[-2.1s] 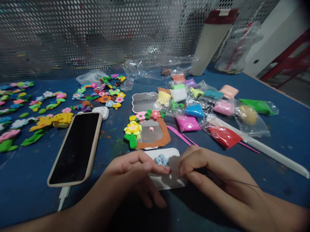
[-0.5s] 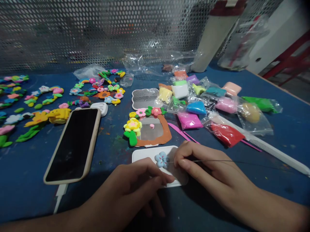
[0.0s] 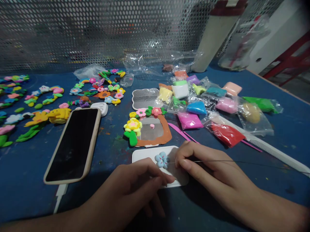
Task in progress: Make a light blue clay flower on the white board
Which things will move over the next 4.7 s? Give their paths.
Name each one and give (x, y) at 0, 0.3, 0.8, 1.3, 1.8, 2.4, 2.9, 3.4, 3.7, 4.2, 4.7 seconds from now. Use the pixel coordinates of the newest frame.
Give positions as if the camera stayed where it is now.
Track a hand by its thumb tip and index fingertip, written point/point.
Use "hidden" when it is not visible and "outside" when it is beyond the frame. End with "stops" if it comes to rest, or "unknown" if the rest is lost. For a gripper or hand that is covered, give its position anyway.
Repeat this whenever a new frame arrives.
thin metal wire: (232, 161) (237, 165) (243, 168) (275, 172) (280, 170) (272, 168) (271, 167) stops
tiny piece of red clay: hidden hidden hidden hidden hidden hidden (160, 180) (148, 179) (149, 172) (151, 161) (164, 174)
left hand: (170, 178)/(175, 185) (169, 178)/(175, 185) (170, 182)/(174, 187) (174, 195)/(179, 202) (160, 162)/(162, 177) (169, 175)/(165, 174) (173, 184)/(158, 185) (155, 166)/(147, 200) (160, 186)/(144, 195) (159, 173)/(149, 165) (167, 175)/(164, 178)
right hand: (180, 160)/(182, 174) (188, 160)/(187, 173) (189, 162)/(189, 176) (195, 161)/(194, 175) (194, 160)/(197, 175) (192, 160)/(194, 175) (191, 160)/(194, 175) (190, 163)/(192, 178) (188, 162)/(191, 177) (187, 164)/(191, 180) (187, 164)/(191, 180)

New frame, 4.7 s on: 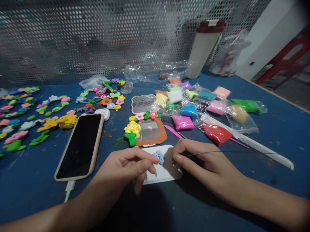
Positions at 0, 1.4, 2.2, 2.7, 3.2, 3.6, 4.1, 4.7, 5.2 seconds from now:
thin metal wire: (231, 151) (231, 151) (230, 151) (229, 150) (229, 151) (229, 151) (229, 165) (228, 170) (226, 167)
left hand: (158, 162)/(156, 166) (161, 163)/(156, 166) (156, 158)/(154, 170) (157, 163)/(153, 172) (158, 163)/(157, 167) (161, 163)/(156, 170) (161, 162)/(158, 167) (161, 160)/(160, 165) (161, 161)/(162, 166)
right hand: (174, 155)/(178, 167) (176, 153)/(178, 165) (176, 154)/(178, 165) (176, 154)/(178, 165) (176, 154)/(178, 165) (176, 153)/(179, 166) (182, 166)/(173, 173) (178, 171)/(165, 175) (177, 167)/(168, 173)

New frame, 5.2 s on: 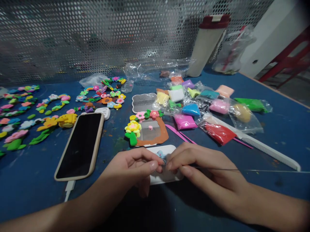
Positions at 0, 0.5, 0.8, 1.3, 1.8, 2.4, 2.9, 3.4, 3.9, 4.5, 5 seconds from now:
thin metal wire: (233, 170) (233, 166) (228, 157) (228, 153) (228, 149) (227, 149) (225, 148) (223, 133) (217, 136) stops
tiny piece of red clay: (162, 164) (162, 164) (161, 162) (160, 162) (161, 163) (161, 166) (161, 166) (151, 153) (153, 156) (153, 158) hidden
left hand: (163, 162)/(163, 167) (163, 164)/(162, 170) (164, 163)/(161, 166) (165, 164)/(159, 166) (165, 165)/(159, 166) (166, 167)/(160, 169) (167, 167)/(159, 170) (154, 154)/(149, 157) (155, 156)/(152, 160) (154, 157)/(152, 162) (143, 147)/(144, 160)
right hand: (180, 169)/(170, 176) (181, 165)/(170, 173) (179, 158)/(168, 167) (176, 159)/(167, 168) (176, 156)/(169, 163) (175, 157)/(168, 165) (174, 158)/(167, 167) (173, 146)/(171, 158) (172, 148)/(169, 160) (172, 148)/(170, 160) (175, 146)/(172, 157)

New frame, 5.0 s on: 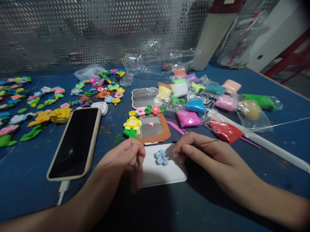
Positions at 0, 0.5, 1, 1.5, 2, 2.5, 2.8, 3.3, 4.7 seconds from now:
thin metal wire: (235, 135) (255, 131) (309, 134) (280, 152) (258, 166) (240, 177) (240, 177) (240, 177) hidden
bag of yellow clay: (251, 110) (251, 110) (251, 110) (251, 110) (251, 110) (251, 110) (263, 122) (280, 90) (193, 167)
left hand: (144, 147)/(145, 162) (151, 155)/(146, 160) (125, 164)/(141, 154) (133, 166)/(140, 147) (134, 164)/(131, 167) (130, 147)/(128, 154) (131, 149)/(137, 141) (138, 136)/(138, 118) unknown
right hand: (181, 146)/(177, 159) (184, 145)/(181, 159) (196, 143)/(190, 156) (198, 151)/(185, 154) (208, 132)/(186, 125) (255, 102)/(257, 99) (250, 112)/(263, 114) (276, 90)/(273, 88) unknown

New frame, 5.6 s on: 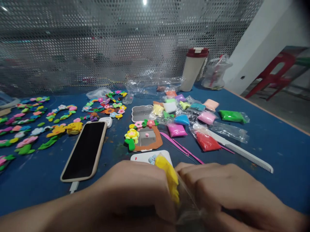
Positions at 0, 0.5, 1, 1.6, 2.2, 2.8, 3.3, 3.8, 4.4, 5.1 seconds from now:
bag of yellow clay: (170, 180) (176, 160) (176, 162) (174, 165) (177, 159) (176, 161) (175, 163) (175, 162) (175, 152) (180, 142)
tiny piece of yellow clay: hidden hidden hidden hidden hidden hidden hidden hidden (147, 132) (143, 145)
left hand: outside (160, 157)/(145, 154) (163, 165)/(166, 165) (161, 165)/(164, 167) (154, 151)/(158, 156) (156, 160)/(159, 162) (154, 157)/(162, 163) (155, 161)/(161, 165) (147, 138)/(149, 141) (149, 136)/(150, 139)
right hand: (195, 217)/outside (173, 177)/(171, 147) (171, 168)/(170, 153) (169, 174)/(166, 157) (172, 166)/(170, 148) (171, 168)/(169, 150) (171, 172)/(168, 154) (171, 171)/(169, 153) (169, 159)/(172, 146) (175, 144)/(175, 138)

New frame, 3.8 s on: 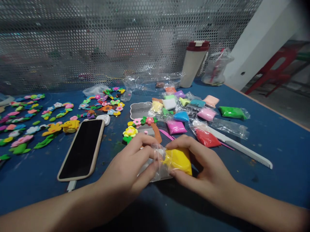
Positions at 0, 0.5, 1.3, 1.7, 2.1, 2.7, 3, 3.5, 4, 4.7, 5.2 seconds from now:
bag of yellow clay: (175, 162) (174, 152) (180, 140) (178, 147) (171, 171) (175, 179) (176, 189) (182, 208) (207, 113) (204, 119) (204, 119)
tiny piece of yellow clay: hidden (145, 130) (141, 144) (145, 158) hidden hidden hidden hidden hidden (149, 179) (154, 167)
left hand: (153, 160)/(160, 164) (145, 136)/(147, 140) (147, 134)/(148, 137) (165, 156)/(158, 166) (163, 170)/(148, 182) (162, 167)/(146, 180) (165, 174)/(149, 185) (171, 189)/(152, 206) (164, 162)/(162, 169) (162, 193)/(159, 187) (152, 155)/(151, 147)
right hand: (170, 170)/(168, 152) (168, 158)/(171, 144) (174, 142)/(175, 135) (170, 151)/(175, 139) (172, 157)/(169, 157) (173, 159)/(178, 169) (171, 169)/(175, 178) (170, 185)/(176, 200) (215, 97)/(211, 106) (165, 135)/(154, 140) (148, 170)/(149, 164)

